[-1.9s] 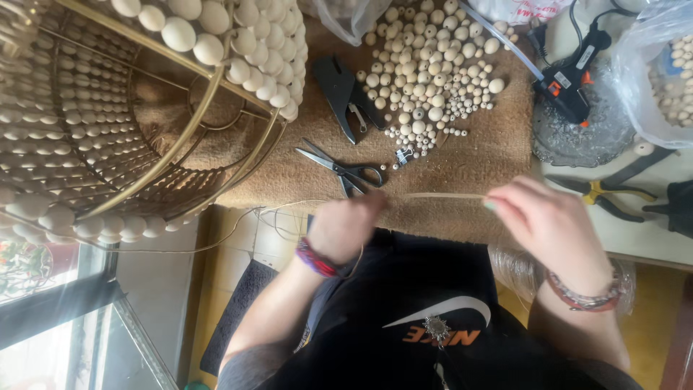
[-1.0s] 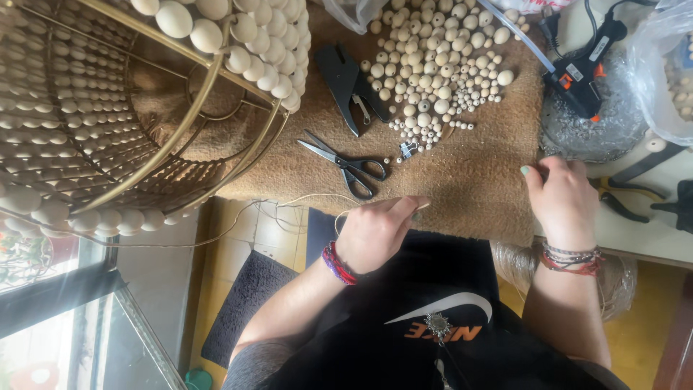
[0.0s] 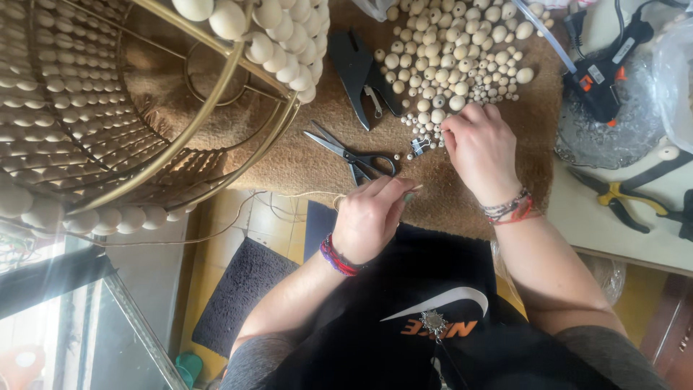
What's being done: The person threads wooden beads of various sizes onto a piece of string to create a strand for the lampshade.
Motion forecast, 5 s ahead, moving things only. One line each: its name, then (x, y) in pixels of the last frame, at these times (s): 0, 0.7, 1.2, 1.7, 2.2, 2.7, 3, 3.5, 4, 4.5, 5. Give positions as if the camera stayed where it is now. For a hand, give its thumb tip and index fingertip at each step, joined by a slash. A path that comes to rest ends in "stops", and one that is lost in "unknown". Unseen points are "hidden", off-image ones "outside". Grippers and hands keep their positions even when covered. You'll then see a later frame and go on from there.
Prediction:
thin beige string: (325, 193) (316, 176) (331, 171) (324, 185) (320, 200) (325, 186) (332, 182) stops
tiny wooden bead: hidden (461, 194) (454, 215) (437, 236) (430, 237) (432, 218) (433, 220) (435, 217) stops
left hand: (407, 197)/(414, 190) (433, 205)/(433, 200) (436, 228)/(437, 219) (424, 245)/(421, 238) (412, 251)/(415, 242) (415, 225)/(417, 221) (416, 224)/(420, 221) (424, 227)/(425, 225) (424, 216)/(428, 214) stops
right hand: (450, 137)/(448, 128) (459, 200)/(455, 187) (451, 221)/(450, 211) (436, 237)/(437, 229) (426, 246)/(428, 231) (432, 219)/(434, 213) (429, 219)/(431, 213) (441, 216)/(441, 225) (435, 213)/(438, 208) (432, 212)/(430, 209) (430, 216)/(433, 210)

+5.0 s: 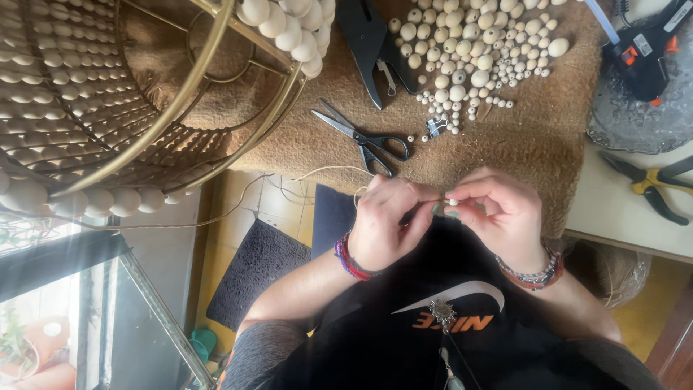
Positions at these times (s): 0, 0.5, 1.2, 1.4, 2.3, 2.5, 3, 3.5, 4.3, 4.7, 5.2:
thin beige string: (338, 166) (341, 161) (344, 158) (340, 162) (344, 158) (337, 163) (339, 163) (334, 174) (316, 172) (320, 172) (324, 174)
tiny wooden bead: (453, 202) (448, 204) (446, 198) (445, 196) (442, 193) (442, 192) hidden hidden hidden hidden hidden
left hand: (437, 202)/(440, 201) (432, 205)/(436, 204) (439, 208)/(436, 209) (432, 198)/(431, 198) (437, 205)/(438, 203) (444, 203)/(439, 182) (415, 201)/(415, 196) (426, 183)/(430, 178) (427, 165)/(432, 162) (426, 168)/(431, 165) (438, 183)/(426, 164)
right hand: (445, 204)/(449, 197) (438, 204)/(446, 201) (447, 189)/(461, 224) (447, 200)/(454, 180) (444, 199)/(445, 199) (450, 185)/(455, 206) (453, 188)/(460, 212) (461, 151)/(446, 168) (463, 164)/(458, 150) (468, 165)/(459, 151) (436, 181)/(425, 170)

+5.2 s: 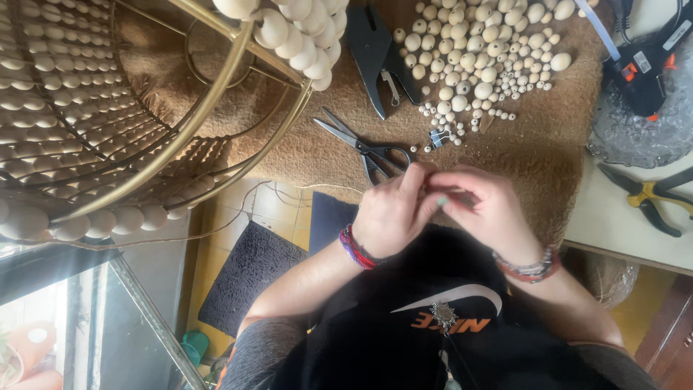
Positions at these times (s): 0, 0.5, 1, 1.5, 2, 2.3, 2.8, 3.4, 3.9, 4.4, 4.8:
thin beige string: (327, 185) (322, 182) (326, 180) (333, 182) (329, 179) (324, 185) (324, 187) (325, 188) (327, 186) (322, 187) (351, 193)
small wooden bead: hidden hidden hidden hidden hidden hidden hidden hidden hidden (400, 192) (436, 222)
small wooden bead: hidden (448, 113) (463, 169) (439, 181) hidden hidden hidden hidden hidden (405, 183) (445, 217)
small wooden bead: hidden hidden hidden hidden (477, 112) (461, 147) (461, 178) (437, 188) (423, 181) (410, 174) (454, 212)
small wooden bead: hidden hidden hidden hidden hidden hidden hidden hidden (460, 122) (465, 158) (471, 196)
left hand: (443, 197)/(430, 177) (408, 175)/(430, 157) (434, 180)/(442, 170) (447, 192)/(448, 153) (426, 173)/(426, 172) (428, 181)/(431, 178) (428, 186)/(436, 179) (440, 196)/(426, 184) (403, 179)/(426, 176) (414, 161)/(426, 175) (469, 199)/(469, 218)
right hand: (440, 193)/(429, 183) (450, 121)/(452, 110) (460, 179)/(463, 165) (445, 188)/(438, 180) (473, 123)/(483, 107) (464, 153)/(463, 141) (461, 187)/(461, 177) (447, 191)/(440, 176) (461, 123)/(459, 118) (483, 159)/(487, 159) (508, 219)/(510, 178)

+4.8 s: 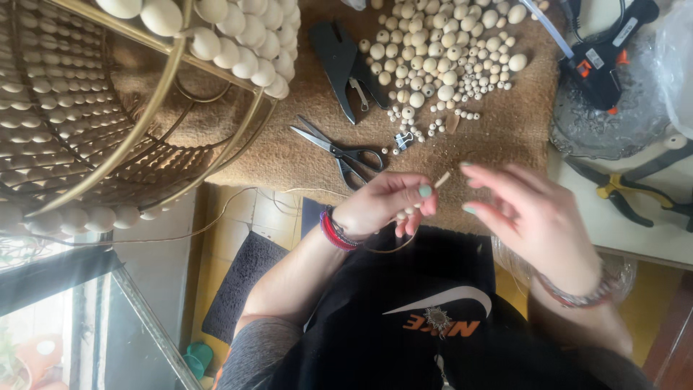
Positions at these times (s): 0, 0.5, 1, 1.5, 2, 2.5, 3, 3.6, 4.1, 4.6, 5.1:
thin beige string: (319, 191) (321, 176) (314, 180) (304, 172) (307, 173) stops
medium wooden bead: (445, 93) (445, 93) (445, 93) (466, 125) (436, 165) hidden hidden hidden hidden hidden hidden
medium wooden bead: hidden hidden hidden hidden hidden (419, 84) (432, 133) (413, 165) hidden hidden hidden
medium wooden bead: hidden hidden hidden hidden hidden hidden hidden hidden (446, 71) (439, 138) hidden
left hand: (430, 192)/(433, 211) (412, 192)/(412, 199) (416, 165)/(417, 165) (404, 147)/(406, 151) (411, 158)/(410, 145) (382, 152)/(394, 155) (396, 154)/(402, 148) (412, 170)/(409, 140) (398, 155)/(405, 155) (404, 155)/(407, 154) (416, 168)/(405, 137)
right hand: (471, 212)/(468, 171) (470, 187)/(464, 184) (461, 96)/(466, 88) (453, 115)/(445, 101) (425, 161)/(426, 141) (424, 86)/(422, 83) (437, 147)/(431, 124) (425, 173)/(409, 157) (449, 75)/(450, 70) (445, 153)/(431, 128) (417, 177)/(399, 156)

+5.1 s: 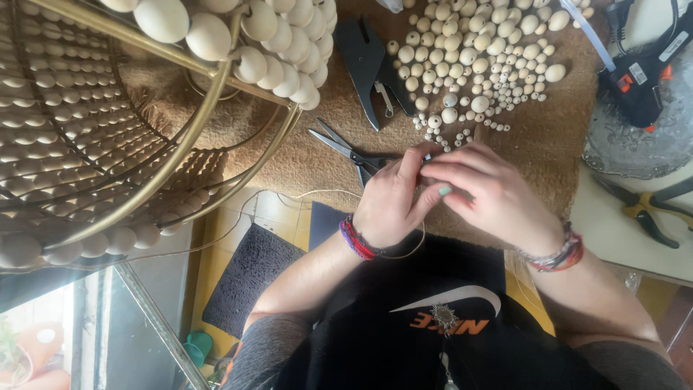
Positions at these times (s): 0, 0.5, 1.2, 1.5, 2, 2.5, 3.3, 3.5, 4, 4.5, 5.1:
thin beige string: (329, 190) (325, 185) (332, 189) (331, 189) (330, 191) (329, 194) (315, 194) (312, 192) (346, 223) (358, 175) (344, 176)
medium wooden bead: hidden hidden hidden hidden hidden hidden hidden (391, 215) (356, 209) (319, 202) (318, 200)
medium wooden bead: hidden hidden hidden hidden hidden hidden (390, 212) (398, 212) (366, 201) (331, 190) (324, 192)
medium wooden bead: hidden hidden hidden hidden hidden hidden (403, 204) (406, 209) (373, 196) (338, 183) (329, 186)
round wooden bead: hidden (456, 74) (470, 158) (465, 168) (464, 168) (444, 183) (417, 199) (418, 204) (384, 192) (348, 178) (335, 181)
large wooden bead: hidden hidden hidden hidden hidden hidden hidden hidden hidden (507, 55) (479, 113)
left hand: (447, 186)/(434, 152) (418, 163)/(422, 161) (429, 178)/(432, 177) (426, 179)/(429, 176) (423, 185)/(426, 183) (432, 185)/(433, 190) (428, 185)/(423, 215) (431, 193)/(425, 223) (370, 160)/(379, 164) (432, 168)/(430, 167) (428, 166)/(430, 161)
right hand: (442, 192)/(426, 171) (464, 76)/(458, 70) (469, 172)/(476, 152) (464, 181)/(470, 162) (463, 183)/(469, 164) (444, 191)/(438, 173) (442, 186)/(431, 188) (450, 187)/(432, 178) (503, 161)/(501, 191) (502, 55)/(505, 46) (476, 122)/(477, 105)

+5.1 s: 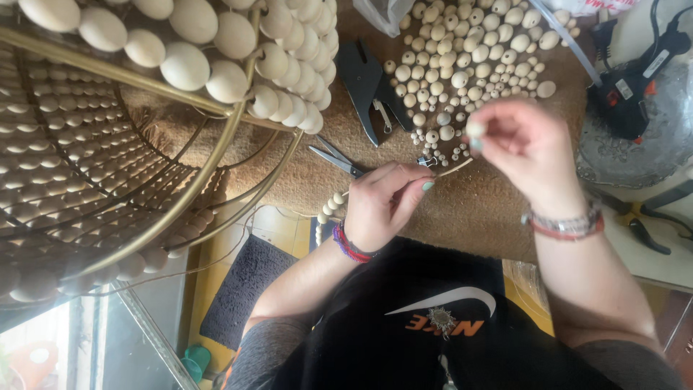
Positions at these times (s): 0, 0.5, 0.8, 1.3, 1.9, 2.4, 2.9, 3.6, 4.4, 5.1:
thin beige string: (346, 194) (350, 203) (354, 207) (306, 213) (314, 220) (305, 218) (303, 210) (307, 218) (258, 220) (308, 221)
medium wooden bead: (327, 210) (334, 226) (333, 230) hidden hidden hidden hidden hidden hidden hidden
medium wooden bead: (332, 204) (339, 216) (337, 220) hidden hidden hidden hidden hidden hidden hidden
round wooden bead: (338, 198) (344, 209) (346, 212) hidden hidden hidden hidden hidden hidden hidden
large wooden bead: (475, 129) (483, 167) hidden hidden hidden hidden hidden hidden hidden hidden
large wooden bead: hidden hidden hidden (458, 79) (474, 162) hidden hidden hidden hidden hidden
large wooden bead: hidden hidden hidden hidden hidden hidden (420, 90) (482, 172) hidden hidden
large wooden bead: (546, 89) (546, 89) (546, 89) (546, 89) (546, 89) (546, 89) (546, 89) (546, 89) (544, 89) (478, 173)
left hand: (428, 182)/(430, 177) (432, 189)/(433, 186) (439, 195)/(428, 158) (413, 175)/(417, 175) (423, 190)/(427, 184) (410, 187)/(412, 189) (408, 175)/(410, 178) (435, 191)/(435, 197) (436, 185)/(442, 189) (436, 199)/(432, 208)
right hand: (473, 138)/(473, 121) (479, 180)/(485, 162) (423, 194)/(418, 183) (455, 85)/(458, 69) (480, 176)/(472, 152) (450, 114)/(448, 100) (422, 95)/(418, 77) (489, 179)/(481, 161) (548, 98)/(548, 72) (486, 182)/(474, 162)

